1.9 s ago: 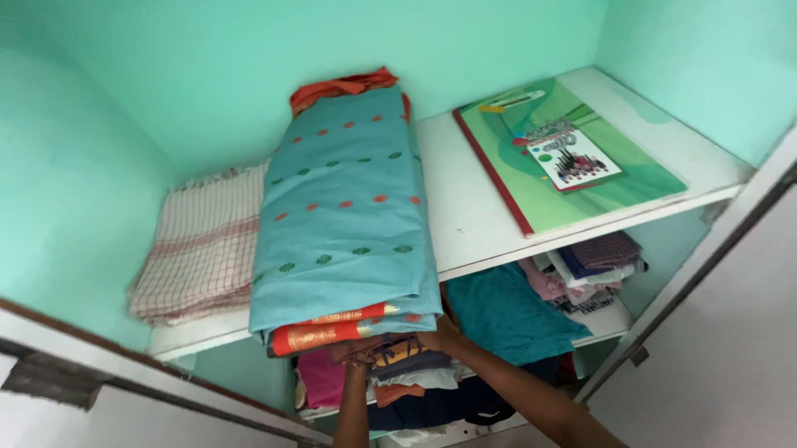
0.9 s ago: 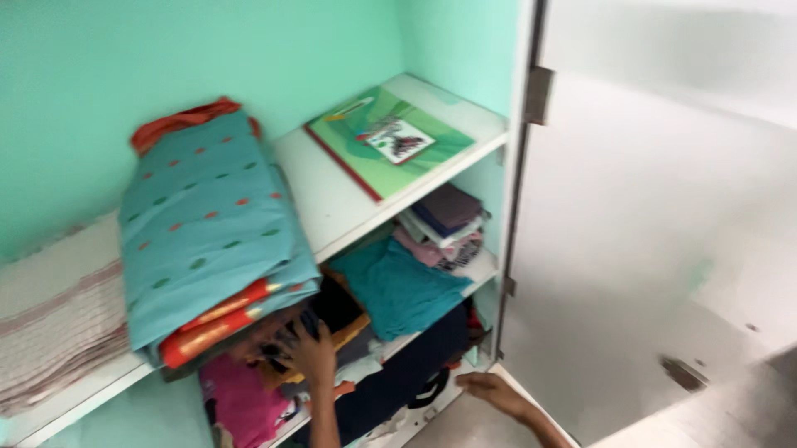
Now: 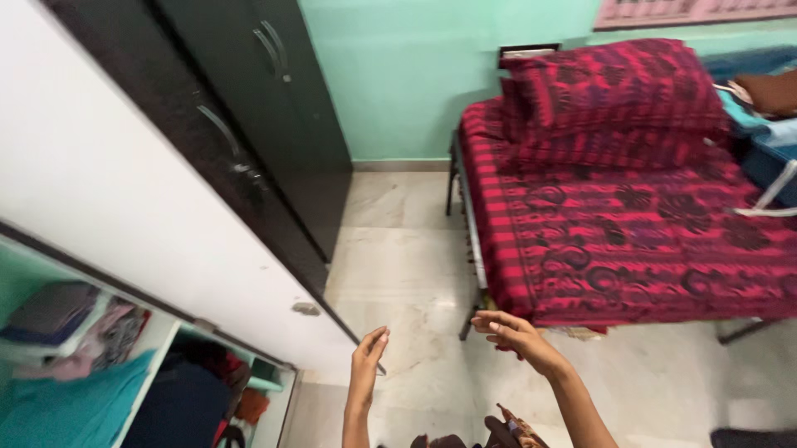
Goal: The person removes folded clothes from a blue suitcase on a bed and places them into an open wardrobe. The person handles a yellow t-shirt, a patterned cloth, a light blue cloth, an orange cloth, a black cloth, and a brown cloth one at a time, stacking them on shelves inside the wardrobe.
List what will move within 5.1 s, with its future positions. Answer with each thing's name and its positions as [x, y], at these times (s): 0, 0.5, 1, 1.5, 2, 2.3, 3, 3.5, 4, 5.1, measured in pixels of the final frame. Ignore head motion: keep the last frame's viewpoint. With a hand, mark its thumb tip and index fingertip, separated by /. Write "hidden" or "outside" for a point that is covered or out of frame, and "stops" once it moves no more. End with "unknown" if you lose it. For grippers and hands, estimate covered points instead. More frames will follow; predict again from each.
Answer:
left hand: [384, 335]/[386, 328] [460, 296]/[463, 293] [521, 239]/[528, 239] [552, 229]/[557, 231] [637, 199]/[637, 195] [733, 185]/[735, 182] outside outside outside outside
right hand: [493, 324]/[481, 315] [583, 313]/[565, 301] [665, 267]/[645, 259] [731, 274]/[707, 266] outside outside outside outside outside outside

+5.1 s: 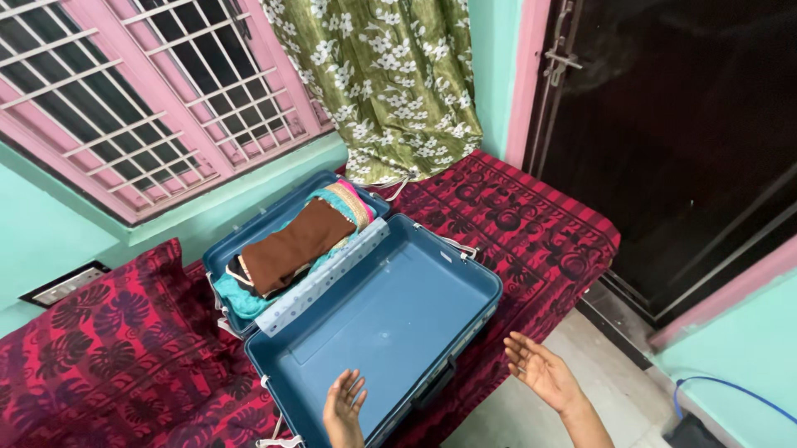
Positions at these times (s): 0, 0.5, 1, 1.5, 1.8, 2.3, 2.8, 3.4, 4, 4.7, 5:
folded brown cloth: [296, 245] [296, 245] [296, 245] [296, 245] [296, 245] [296, 245] [296, 245] [299, 233] [315, 224] [393, 272] [386, 308]
left hand: [333, 384]/[347, 371] [320, 379]/[333, 366] [293, 375]/[304, 366] [281, 403]/[291, 392] [303, 363]/[310, 355] [302, 319]/[311, 315] [255, 266]/[256, 280] [271, 256]/[252, 275] [316, 231]/[304, 226] [389, 284]/[379, 263] [385, 333]/[365, 334]
right hand: [532, 343]/[511, 334] [491, 320]/[473, 316] [434, 296]/[418, 297] [405, 284]/[391, 287] [416, 251]/[402, 255] [407, 228]/[394, 234] [361, 221]/[348, 227] [377, 230]/[364, 235] [376, 213]/[361, 218] [371, 269]/[356, 283] [364, 296]/[351, 314]

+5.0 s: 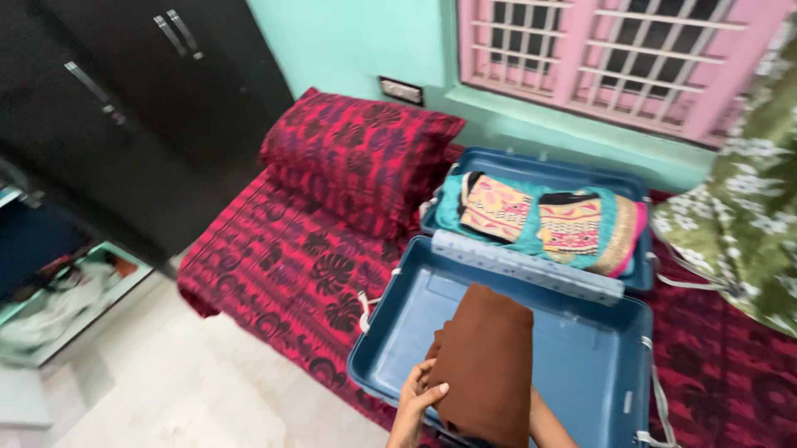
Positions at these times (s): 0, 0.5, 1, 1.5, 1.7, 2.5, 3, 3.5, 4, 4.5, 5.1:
folded brown cloth: [484, 366] [404, 377] [279, 377] [229, 392] [228, 375] [140, 302] [129, 281] [3, 310] outside outside outside
left hand: [444, 388]/[441, 360] [353, 424]/[381, 368] [217, 427]/[243, 388] outside/[147, 432] [139, 439]/[174, 417] [50, 349]/[76, 327] [32, 337]/[58, 317] outside outside outside outside
right hand: [479, 339]/[458, 332] [407, 351]/[387, 348] [316, 365]/[301, 363] [276, 344]/[265, 346] [255, 325]/[245, 328] [225, 256]/[218, 261] [198, 251]/[193, 258] [87, 294]/[84, 297] [43, 318]/[48, 311] [17, 235]/[5, 260] outside

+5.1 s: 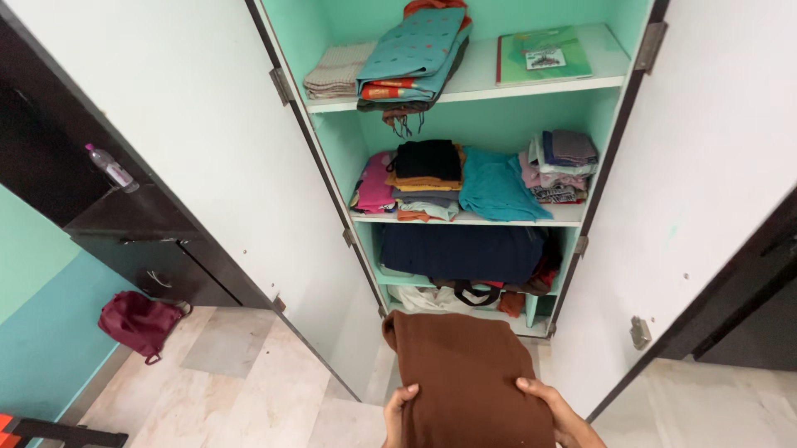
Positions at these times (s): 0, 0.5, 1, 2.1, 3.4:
folded brown cloth: [466, 382] [433, 248] [406, 105] [432, 56] [380, 41]
left hand: [412, 387]/[437, 376] [389, 256]/[408, 247] [370, 108]/[383, 95] [405, 49]/[414, 39] [338, 90]/[339, 89]
right hand: [520, 375]/[502, 379] [476, 239]/[473, 222] [449, 91]/[452, 77] [456, 40]/[472, 36] [399, 124]/[407, 87]

